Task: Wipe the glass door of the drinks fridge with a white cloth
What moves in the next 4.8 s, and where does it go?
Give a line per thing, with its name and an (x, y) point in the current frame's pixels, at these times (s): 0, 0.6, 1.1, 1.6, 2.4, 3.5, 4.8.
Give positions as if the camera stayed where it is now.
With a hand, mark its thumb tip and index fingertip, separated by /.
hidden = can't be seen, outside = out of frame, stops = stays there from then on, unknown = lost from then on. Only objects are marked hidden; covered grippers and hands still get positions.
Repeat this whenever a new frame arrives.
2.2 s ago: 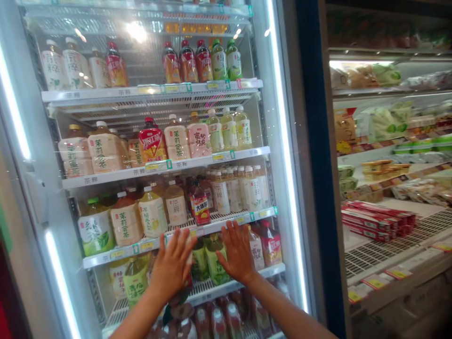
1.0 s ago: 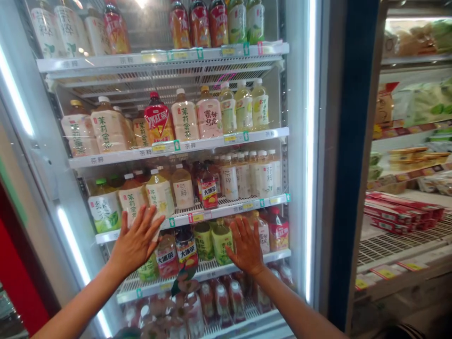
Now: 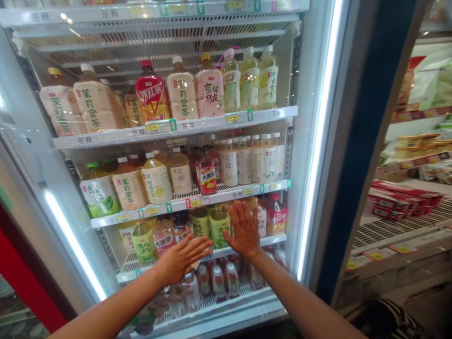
white cloth: (191, 265) (199, 237) (206, 214) (229, 208) (209, 209) (213, 171) (209, 231)
left hand: (197, 253)/(211, 236) (214, 233)/(222, 215) (174, 224)/(171, 200) (178, 214)/(177, 195) stops
right hand: (224, 226)/(231, 208) (225, 230)/(233, 210) (191, 239)/(198, 212) (209, 231)/(214, 206) (199, 237)/(194, 208) (191, 206)/(201, 176) (191, 244)/(196, 220)

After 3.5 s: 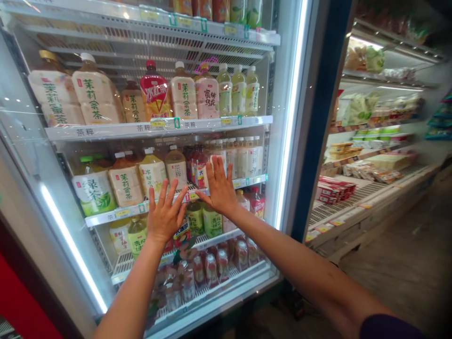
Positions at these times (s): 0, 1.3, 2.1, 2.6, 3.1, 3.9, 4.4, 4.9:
white cloth: (217, 165) (212, 219) (226, 169) (225, 157) (210, 170) (212, 214) (215, 206) (209, 214)
right hand: (196, 197)/(208, 169) (195, 233)/(202, 209) (207, 192)/(223, 167) (204, 182)/(220, 155) (191, 200)/(203, 172) (196, 234)/(200, 209) (199, 228)/(204, 203) (198, 235)/(199, 211)

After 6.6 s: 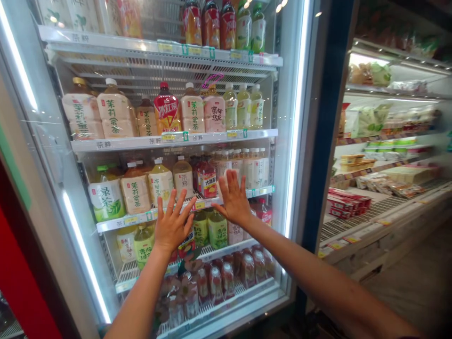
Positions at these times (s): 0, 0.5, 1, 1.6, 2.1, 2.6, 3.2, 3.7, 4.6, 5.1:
white cloth: (230, 180) (245, 180) (235, 176) (219, 185) (216, 182) (216, 189) (214, 211) (219, 217) (242, 198) (222, 200)
right hand: (211, 207)/(220, 183) (224, 203)/(239, 180) (214, 202)/(228, 177) (202, 216)/(211, 187) (198, 217)/(206, 186) (201, 222)/(209, 192) (205, 234)/(207, 207) (213, 241)/(212, 215) (225, 224)/(236, 196) (206, 226)/(216, 198)

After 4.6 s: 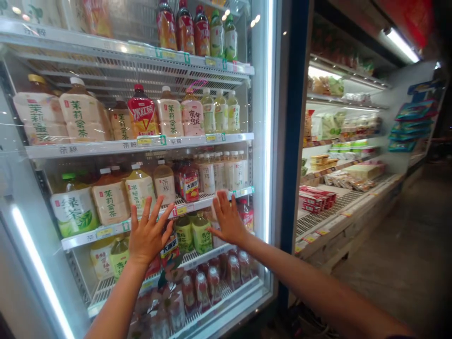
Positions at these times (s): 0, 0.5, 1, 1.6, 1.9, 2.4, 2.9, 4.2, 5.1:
white cloth: (221, 202) (202, 205) (193, 211) (161, 198) (138, 174) (135, 188) (149, 148) (226, 153) (188, 169)
left hand: (172, 223)/(173, 204) (172, 223)/(173, 204) (172, 224)/(173, 205) (139, 217)/(137, 193) (121, 202)/(112, 176) (117, 212)/(109, 187) (128, 203)/(124, 176) (204, 176)/(210, 155) (163, 193)/(166, 165)
right hand: (206, 229)/(214, 200) (187, 233)/(195, 203) (184, 241)/(184, 209) (165, 227)/(150, 197) (144, 211)/(129, 175) (144, 221)/(124, 188) (146, 196)/(138, 156) (209, 183)/(222, 148) (178, 202)/(179, 164)

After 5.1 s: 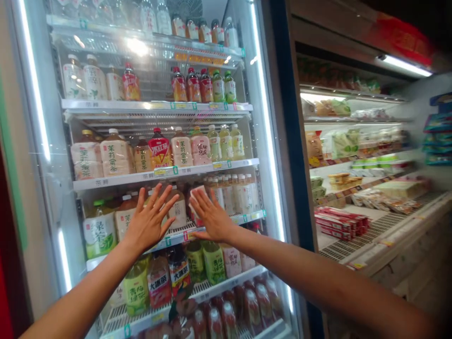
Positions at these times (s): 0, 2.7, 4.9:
white cloth: (198, 197) outside hidden
glass fridge door: (168, 175) outside hidden
left hand: (176, 219)/(179, 196) outside unknown

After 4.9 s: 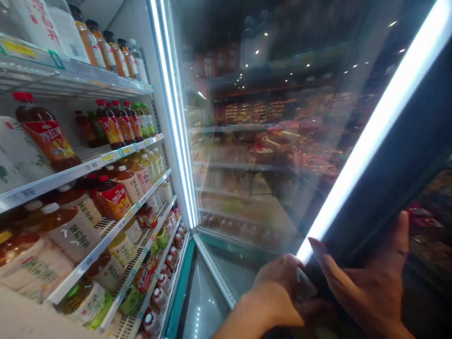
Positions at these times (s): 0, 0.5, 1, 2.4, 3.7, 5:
white cloth: (305, 283) (275, 202) (285, 136) (255, 168) (259, 152) (225, 122)
glass fridge door: (290, 151) (283, 135) (278, 123) (276, 146) stops
left hand: (323, 304)/(305, 264) (272, 191)/(279, 199) (266, 149)/(271, 132) (240, 157)/(244, 142) (239, 151)/(243, 133) (214, 155)/(211, 142)

